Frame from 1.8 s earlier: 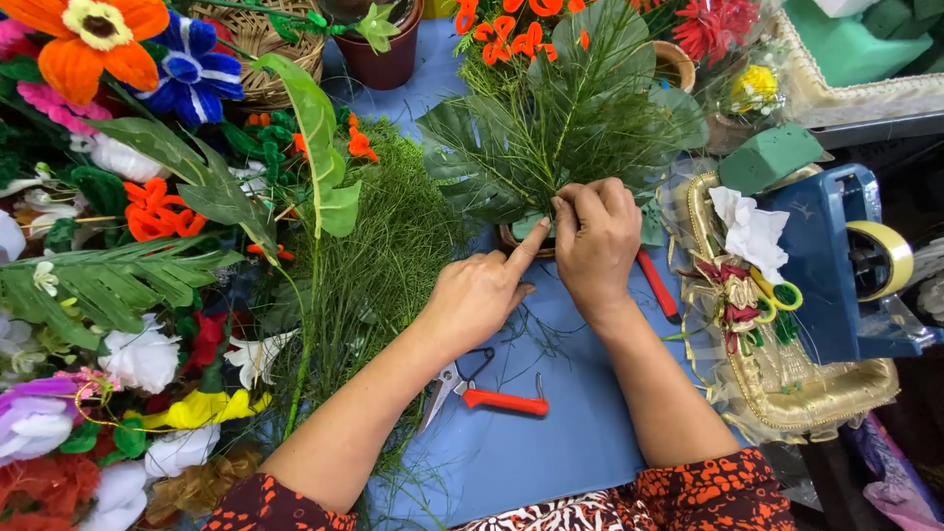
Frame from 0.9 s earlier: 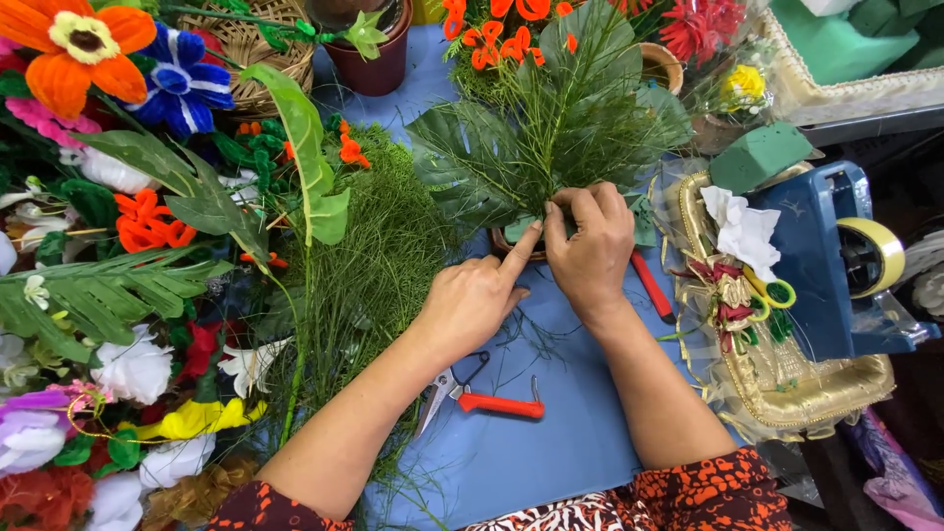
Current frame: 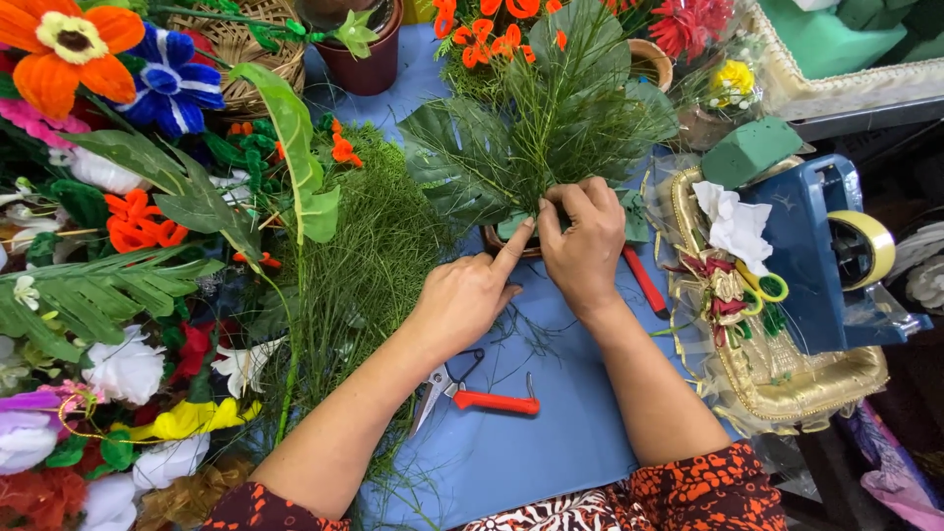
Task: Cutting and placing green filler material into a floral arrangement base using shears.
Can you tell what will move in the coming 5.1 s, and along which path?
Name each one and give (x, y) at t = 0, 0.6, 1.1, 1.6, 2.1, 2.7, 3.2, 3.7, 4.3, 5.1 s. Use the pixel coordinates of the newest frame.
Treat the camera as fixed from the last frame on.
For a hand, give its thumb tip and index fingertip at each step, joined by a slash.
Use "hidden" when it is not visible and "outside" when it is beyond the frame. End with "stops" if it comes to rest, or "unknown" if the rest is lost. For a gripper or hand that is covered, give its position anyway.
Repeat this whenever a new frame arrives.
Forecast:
light green monstera leaf with long stem: (299, 155) (299, 155) (299, 155) (299, 155) (299, 155) (299, 155) (299, 155) (248, 140) (315, 154) (238, 150)
left hand: (515, 291)/(525, 224) (515, 293)/(526, 222) (515, 291)/(527, 221) (515, 290)/(527, 220) (514, 292)/(526, 223) (514, 322)/(519, 264) (418, 268)/(396, 226) (381, 221)/(355, 198) (451, 265)/(437, 229) (348, 306)/(308, 284)
right hand: (547, 203)/(548, 203) (547, 205)/(549, 203) (549, 217)/(548, 207) (662, 196)/(638, 206) (597, 231)/(629, 198) (615, 238)/(635, 198) (607, 234)/(626, 214) (597, 234)/(604, 223) (580, 239)/(586, 216) (585, 236)/(586, 231)

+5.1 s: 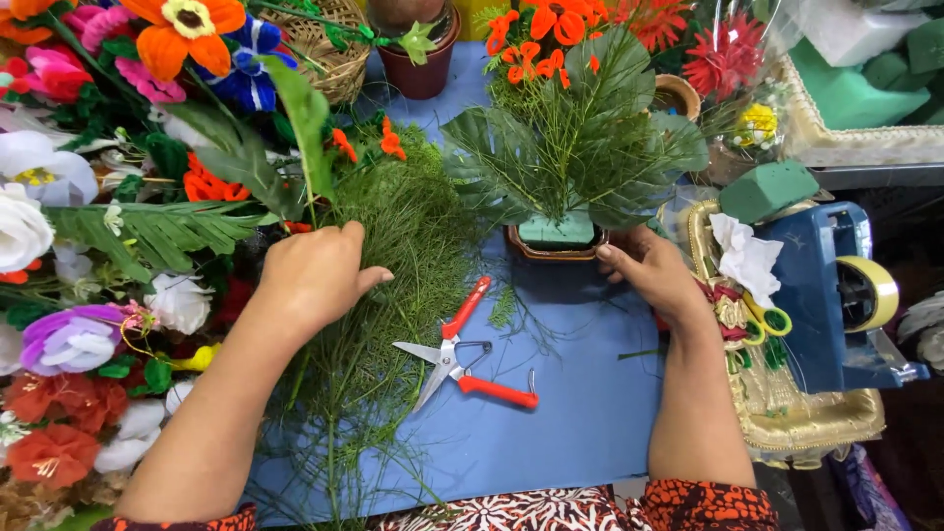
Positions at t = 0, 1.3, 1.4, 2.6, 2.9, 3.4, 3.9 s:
light green monstera leaf with long stem: (305, 130) (304, 119) (333, 118) stops
left hand: (378, 279)/(345, 256) (351, 240)/(362, 212) (395, 253)/(405, 243) (506, 284)/(504, 240) (496, 286)/(497, 237) (468, 293)/(471, 236) (450, 280)/(452, 229)
right hand: (602, 249)/(604, 245) (593, 255)/(603, 260) (613, 247)/(623, 250) (618, 266)/(614, 235) (623, 240)/(625, 232) (617, 218)/(619, 204) (624, 210)/(629, 195)

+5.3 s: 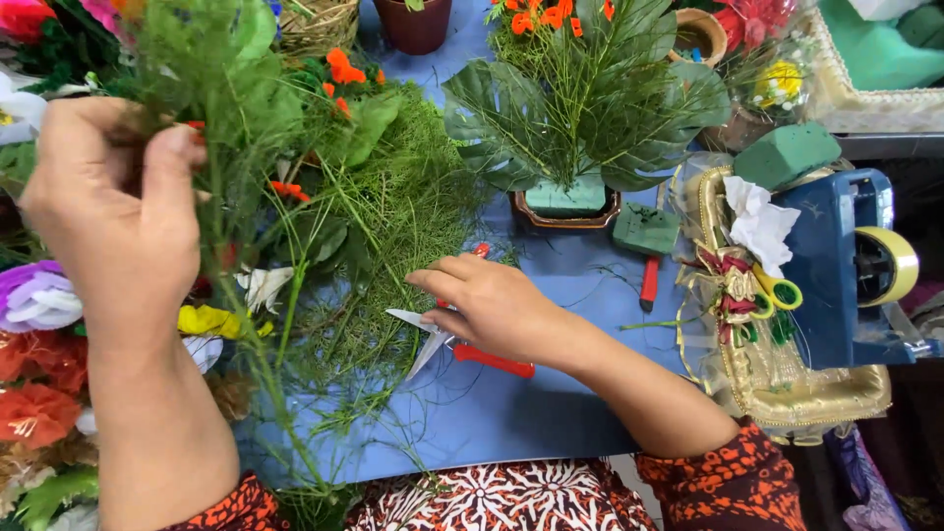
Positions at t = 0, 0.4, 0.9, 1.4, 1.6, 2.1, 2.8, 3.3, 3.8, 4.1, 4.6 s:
large bunch of wispy green fern stems: (229, 162) (125, 178) (179, 141) (200, 141) (206, 141) (209, 164) stops
left hand: (170, 128)/(149, 127) (33, 141)/(48, 131) (125, 148)/(107, 136) unknown
right hand: (425, 317)/(413, 280) (399, 319)/(380, 286) (418, 277)/(402, 267) (405, 269)/(400, 266) (406, 268)/(397, 260) (394, 281)/(375, 263) (440, 265)/(419, 249) (434, 266)/(408, 248) (427, 251)/(445, 165) (478, 200)/(469, 190) (470, 205)/(462, 197)

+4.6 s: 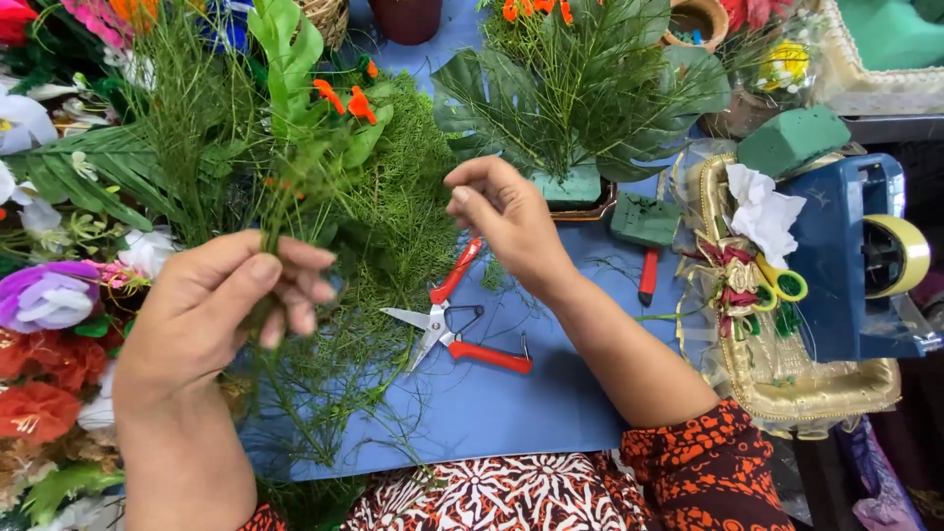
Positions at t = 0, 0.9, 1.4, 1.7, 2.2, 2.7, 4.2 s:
red-handled shears: (444, 323) (444, 323) (444, 323) (444, 323) (445, 326) (457, 301) (398, 204)
large bunch of wispy green fern stems: (184, 170) (200, 169) (227, 144) (279, 147) (295, 135) (281, 146) (306, 169)
left hand: (289, 271)/(332, 260) (233, 238)/(193, 227) (233, 211)/(222, 207) (268, 211)/(251, 196) (292, 167)/(280, 201) (270, 180)/(262, 165) (307, 194)/(297, 184)
right hand: (456, 199)/(448, 190) (434, 308)/(437, 284) (475, 377)/(467, 286) (481, 373)/(460, 278) (479, 352)/(457, 280) (498, 328)/(482, 282) (417, 240)/(421, 213)

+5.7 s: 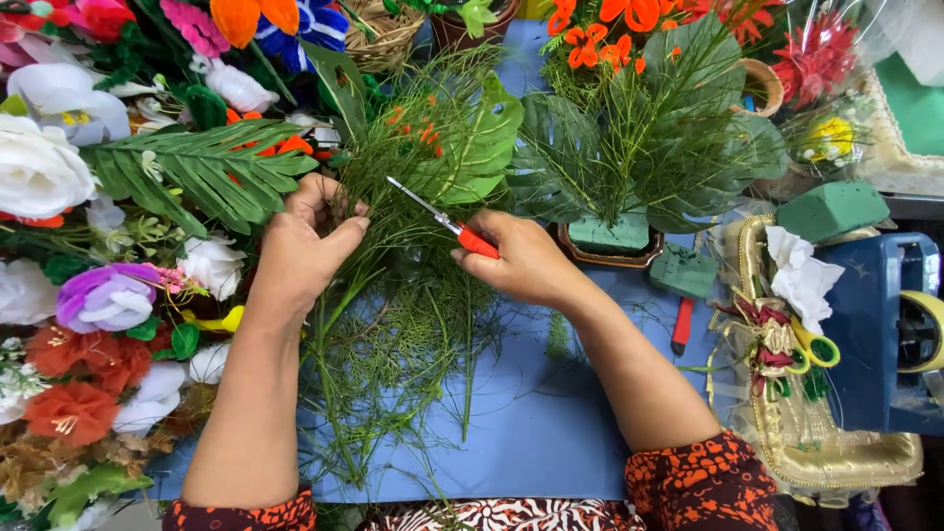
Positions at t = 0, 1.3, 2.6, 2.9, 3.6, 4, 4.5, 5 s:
red-handled shears: (454, 229) (468, 265) (503, 339) (519, 336) stops
large bunch of wispy green fern stems: (381, 184) (369, 168) (417, 187) (382, 210) (331, 195) (320, 197) (328, 203) (328, 203)
thin wispy green fern sprig: hidden hidden hidden (365, 84) outside (548, 143) (436, 100) (561, 177)
left hand: (358, 219)/(353, 205) (340, 197)/(292, 170) (410, 165)/(400, 171) (370, 128)/(362, 134) (6, 133)/(2, 139) (477, 128)/(486, 128) (405, 134)/(420, 138) (517, 213)/(528, 224)
right hand: (460, 261)/(465, 243) (485, 300)/(484, 263) (492, 397)/(500, 296) (491, 336)/(495, 282) (319, 268)/(340, 194) (329, 298)/(338, 254) (449, 255)/(449, 233) (522, 227)/(529, 192)

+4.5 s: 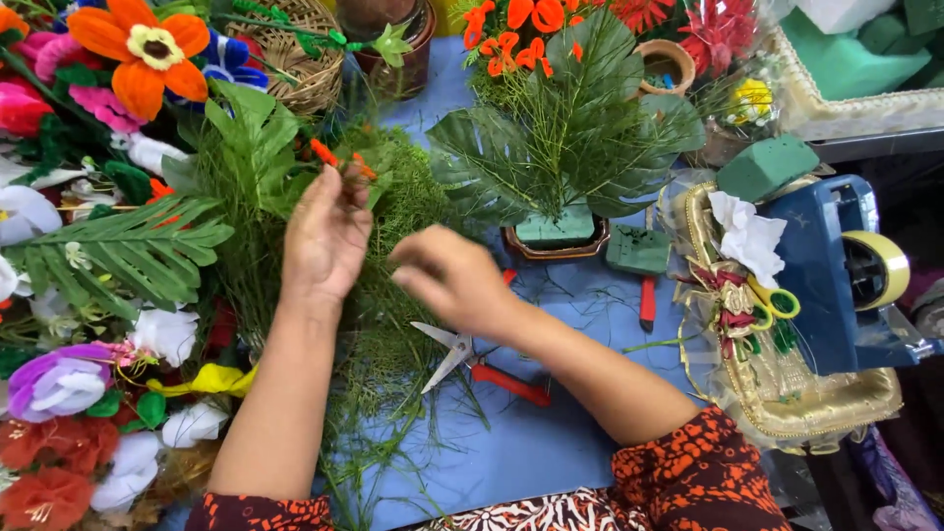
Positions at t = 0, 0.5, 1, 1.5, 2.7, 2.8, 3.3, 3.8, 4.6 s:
red-handled shears: (469, 351) (469, 351) (469, 351) (469, 351) (483, 342) (492, 330) (498, 302) (503, 292) (503, 292)
thin wispy green fern sprig: (354, 133) (486, 184) (560, 205) (522, 202) (398, 163) (375, 167) (364, 187) (410, 206) (442, 247)
left hand: (330, 170)/(346, 171) (453, 225)/(467, 234) (489, 268)/(505, 258) (467, 259)/(481, 267) (411, 234)/(403, 226) (400, 239)/(391, 230) (394, 254)/(390, 243) (425, 267)/(421, 255) (431, 313)/(431, 303)
right hand: (394, 278)/(391, 257) (456, 239)/(457, 205) (524, 240)/(513, 232) (523, 278)/(510, 252) (519, 372)/(495, 313) (520, 357)/(506, 311) (501, 332)/(493, 314) (499, 314)/(508, 320) (491, 321)/(496, 317)

